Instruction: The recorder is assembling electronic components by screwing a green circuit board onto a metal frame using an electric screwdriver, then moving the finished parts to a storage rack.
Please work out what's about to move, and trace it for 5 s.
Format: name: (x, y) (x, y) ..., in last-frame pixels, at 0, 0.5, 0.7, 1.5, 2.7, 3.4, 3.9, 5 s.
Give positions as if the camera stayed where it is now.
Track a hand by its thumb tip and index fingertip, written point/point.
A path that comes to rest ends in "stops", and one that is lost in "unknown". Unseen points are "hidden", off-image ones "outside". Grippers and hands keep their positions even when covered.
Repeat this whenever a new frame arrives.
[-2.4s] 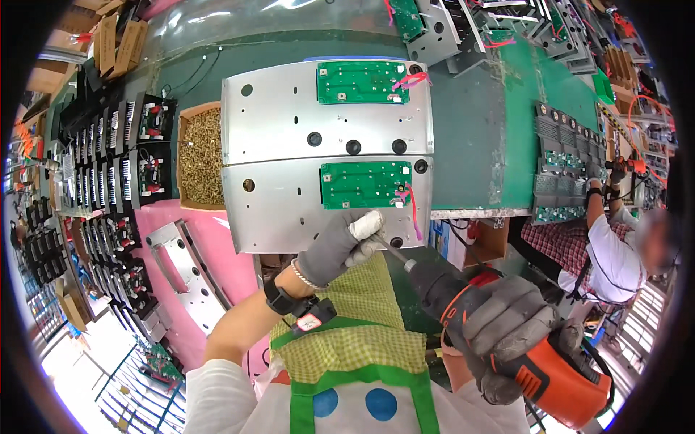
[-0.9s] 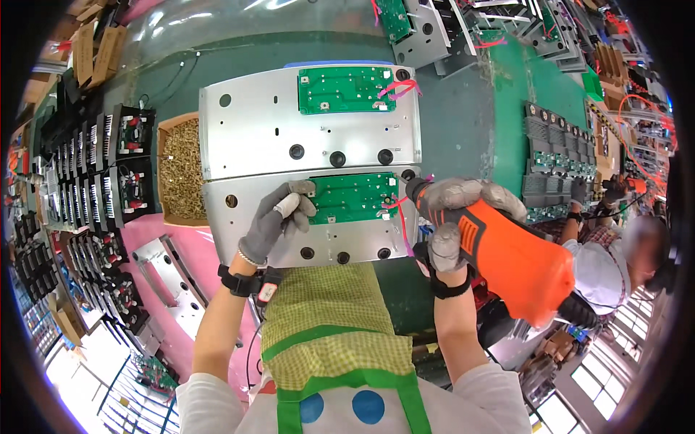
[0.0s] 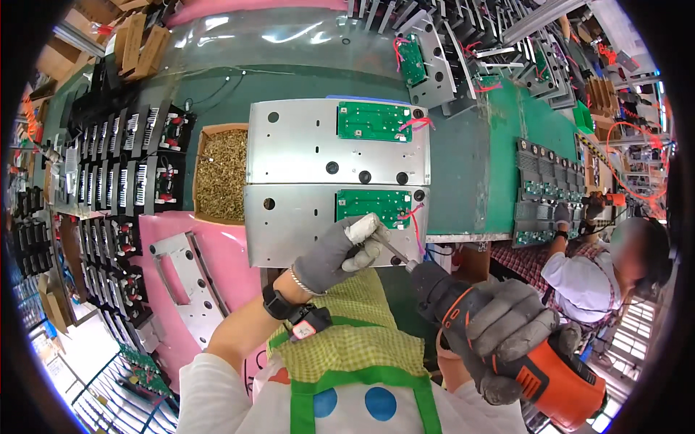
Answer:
orange electric screwdriver: (508, 345) (535, 316) (539, 211) (489, 133) (532, 141) (529, 141) (492, 76) (497, 74)
left hand: (371, 218)/(385, 240) (376, 214)/(378, 217) (343, 156)/(336, 142) (348, 144)/(349, 134) (376, 140)/(386, 160) (376, 137)/(388, 159) (320, 136)/(329, 137) (333, 110)/(343, 114)
right hand: (507, 401)/(570, 336) (515, 362)/(587, 293) (538, 212)/(560, 179) (447, 134)/(473, 107) (547, 190)/(552, 100) (559, 171)/(553, 128) (464, 66)/(483, 52) (479, 67)/(500, 48)

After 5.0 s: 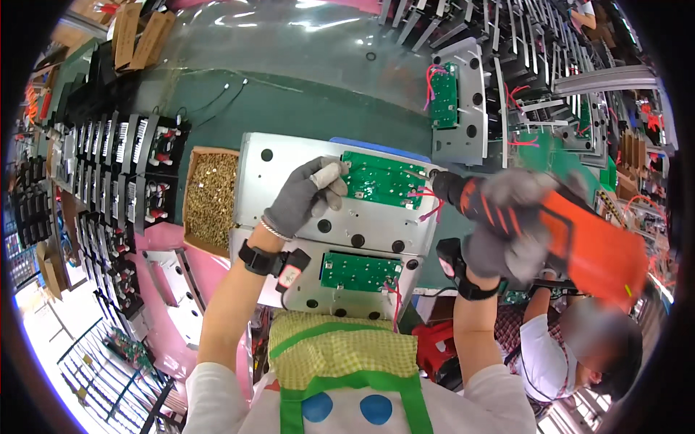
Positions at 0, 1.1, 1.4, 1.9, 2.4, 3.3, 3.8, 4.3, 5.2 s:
orange electric screwdriver: (541, 228) (472, 326) (475, 295) (428, 136) (410, 135) (415, 342) (421, 305) (399, 210) (413, 392)
left hand: (334, 166)/(346, 168) (329, 190)/(337, 223) (324, 190)/(345, 205) (309, 213)/(327, 215) (312, 219)/(325, 218) (305, 216)/(326, 234) (314, 221)/(339, 226) (307, 242)/(322, 241) (304, 244)/(322, 261)
right hand: (523, 217)/(562, 178) (468, 382)/(506, 294) (462, 319)/(495, 226) (404, 140)/(400, 100) (386, 126)/(377, 84) (406, 384)/(427, 332) (399, 323)/(435, 249) (342, 216)/(384, 143) (423, 427)/(425, 388)

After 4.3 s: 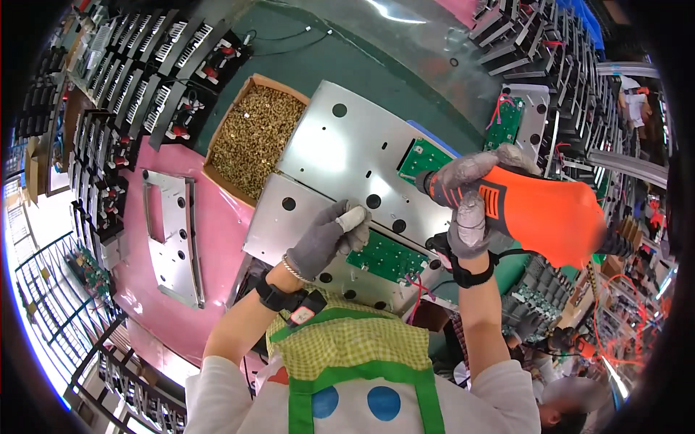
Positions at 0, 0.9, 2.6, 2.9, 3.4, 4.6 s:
orange electric screwdriver: (513, 206) (494, 393) (418, 347) (409, 339) (395, 354) (401, 372)
left hand: (358, 212)/(369, 216) (364, 213)/(374, 235) (325, 245)/(336, 242) (333, 242)/(342, 240) (328, 239)/(336, 251) (335, 255)/(347, 271)
right hand: (461, 195)/(513, 147) (493, 407)/(528, 360) (388, 309)/(458, 289) (378, 317)/(443, 287) (349, 300)/(400, 286) (360, 346)/(420, 328)

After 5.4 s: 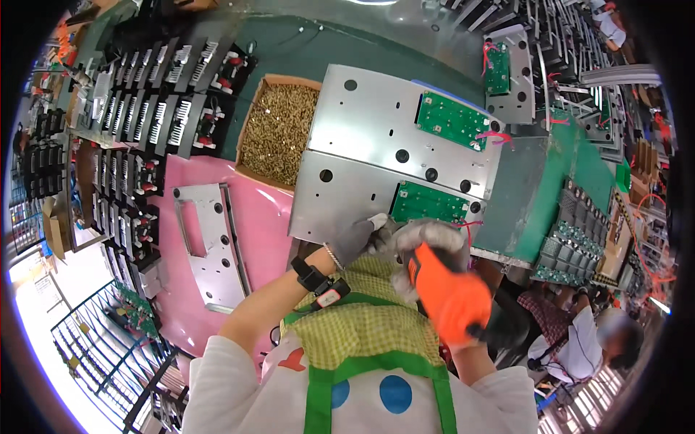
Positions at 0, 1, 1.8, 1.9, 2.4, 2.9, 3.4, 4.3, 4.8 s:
orange electric screwdriver: (443, 284) (499, 197) stops
left hand: (382, 216)/(394, 226) (234, 131)/(235, 122) (266, 120)/(267, 111) (269, 96)/(269, 87) (258, 92)/(259, 72) (258, 84)/(261, 73) (280, 100)/(283, 92) (259, 62)/(258, 60) (263, 56)/(265, 58)
right hand: (395, 269)/(425, 234) (489, 216)/(507, 201) (470, 237)/(482, 223) (469, 234)/(481, 220) (468, 243)/(482, 228) (470, 238)/(483, 224) (464, 235)/(478, 217) (456, 249)/(477, 230) (498, 223)/(507, 211)

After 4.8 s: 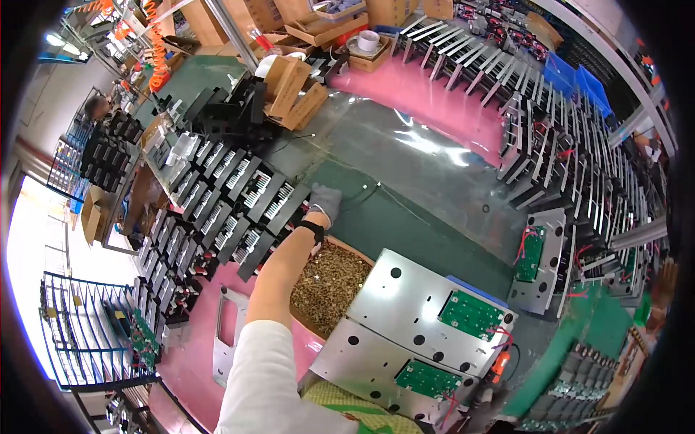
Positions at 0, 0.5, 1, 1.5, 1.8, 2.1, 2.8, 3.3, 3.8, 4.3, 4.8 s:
left hand: (332, 200)/(333, 201) (333, 207)/(332, 203) (335, 204)/(337, 202) (361, 144)/(357, 139) (328, 125)/(323, 120) (325, 132)/(320, 131) (316, 115)/(308, 113) (305, 107)/(297, 99) (313, 118)/(303, 107) (343, 118)/(339, 94) (374, 346)/(396, 318)
right hand: (491, 388)/(504, 378) (536, 357)/(551, 341) (465, 253)/(471, 234) (455, 255)/(465, 238) (454, 257)/(464, 241) (455, 258)/(465, 242) (457, 261)/(467, 245) (455, 260)/(464, 243) (455, 260)/(465, 244) (457, 258)/(466, 234) (464, 250)/(472, 229)

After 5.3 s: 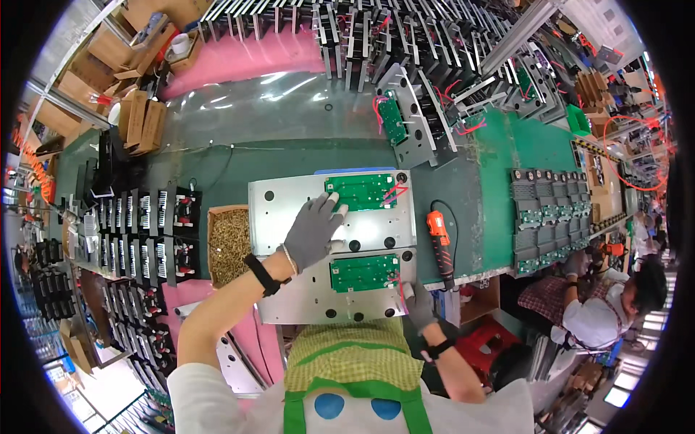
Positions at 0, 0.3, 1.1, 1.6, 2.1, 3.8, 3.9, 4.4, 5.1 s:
metal frame with green circuit board: (337, 289) (341, 295) (368, 308) (329, 386) (356, 427) outside outside outside outside
metal frame with green circuit board: (332, 213) (334, 214) (315, 216) (284, 387) outside outside outside outside outside
left hand: (341, 241)/(345, 209) (332, 247)/(336, 204) (295, 212)/(299, 204) (288, 418)/(287, 406) outside outside outside outside outside
right hand: (401, 289)/(408, 284) (415, 302)/(413, 304) (490, 268)/(477, 264) (357, 304)/(364, 283) outside outside outside outside outside

